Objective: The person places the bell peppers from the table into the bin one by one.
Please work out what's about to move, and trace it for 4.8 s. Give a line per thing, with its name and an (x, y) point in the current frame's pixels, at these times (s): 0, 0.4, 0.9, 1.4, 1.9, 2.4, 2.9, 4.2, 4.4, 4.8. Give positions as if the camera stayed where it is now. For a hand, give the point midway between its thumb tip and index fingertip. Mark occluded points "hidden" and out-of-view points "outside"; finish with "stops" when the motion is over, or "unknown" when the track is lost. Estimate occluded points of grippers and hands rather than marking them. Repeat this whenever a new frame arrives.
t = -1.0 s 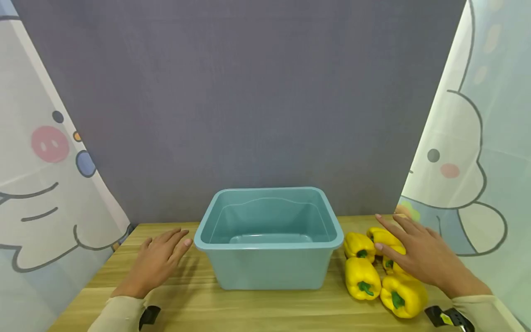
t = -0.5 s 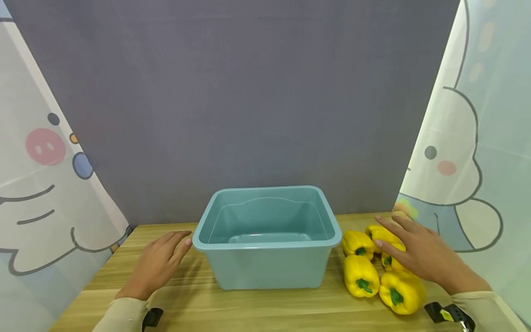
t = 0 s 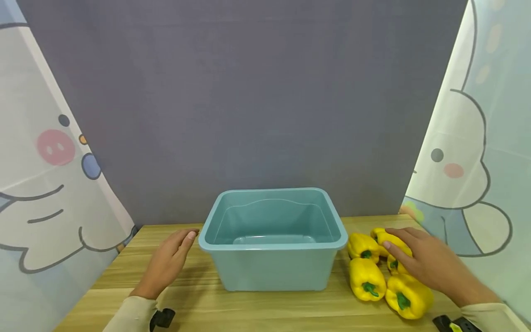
yellow bell pepper: (397, 266) (397, 266) (397, 266) (397, 266) (397, 266) (397, 266) (397, 266) (409, 258) stops
left hand: (190, 236) (189, 231) (191, 227) (203, 231) (207, 232) (206, 234) (205, 234) stops
right hand: (389, 243) (390, 242) (391, 248) (400, 250) (418, 250) (421, 254) (417, 258) stops

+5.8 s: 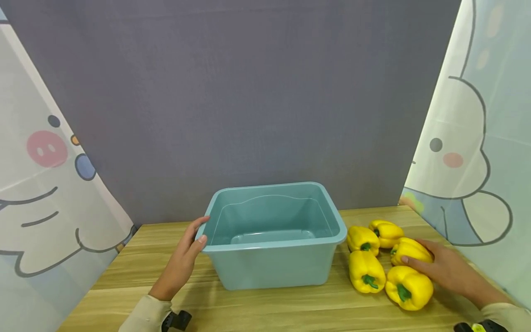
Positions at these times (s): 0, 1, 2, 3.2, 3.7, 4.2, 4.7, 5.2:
yellow bell pepper: (411, 253) (413, 253) (415, 252) (412, 247) (411, 247) (410, 246) (410, 243) (401, 237)
right hand: (417, 253) (423, 254) (427, 251) (425, 247) (424, 249) (423, 248) (424, 242) (415, 237)

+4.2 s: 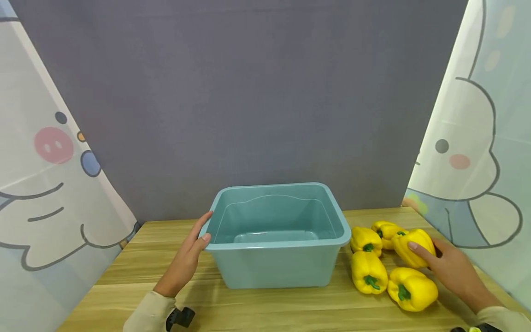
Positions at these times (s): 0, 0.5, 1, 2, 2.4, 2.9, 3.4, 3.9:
yellow bell pepper: (413, 247) (413, 244) (403, 238) (386, 223) (373, 215) (370, 209) (365, 204) (361, 200)
right hand: (426, 250) (427, 243) (418, 239) (397, 221) (383, 211) (378, 205) (374, 198) (370, 195)

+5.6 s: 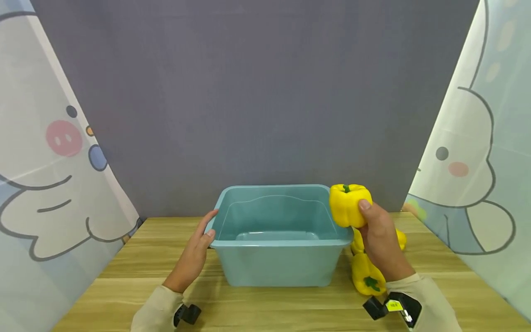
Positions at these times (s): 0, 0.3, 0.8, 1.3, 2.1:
yellow bell pepper: (350, 206) (348, 206) (344, 207) (335, 204) (327, 202)
right hand: (359, 205) (356, 204) (352, 206) (343, 203) (331, 201)

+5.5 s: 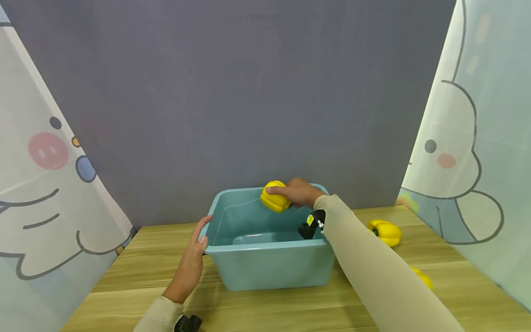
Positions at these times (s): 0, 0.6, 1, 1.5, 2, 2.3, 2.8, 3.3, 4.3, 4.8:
yellow bell pepper: (275, 196) (274, 209) (277, 218) (278, 222) (279, 224) (281, 227) (282, 228) (280, 228) (257, 233) (257, 233)
right hand: (274, 197) (272, 212) (274, 221) (275, 225) (279, 229) (279, 233) (280, 233) (278, 232) (275, 221) (268, 205)

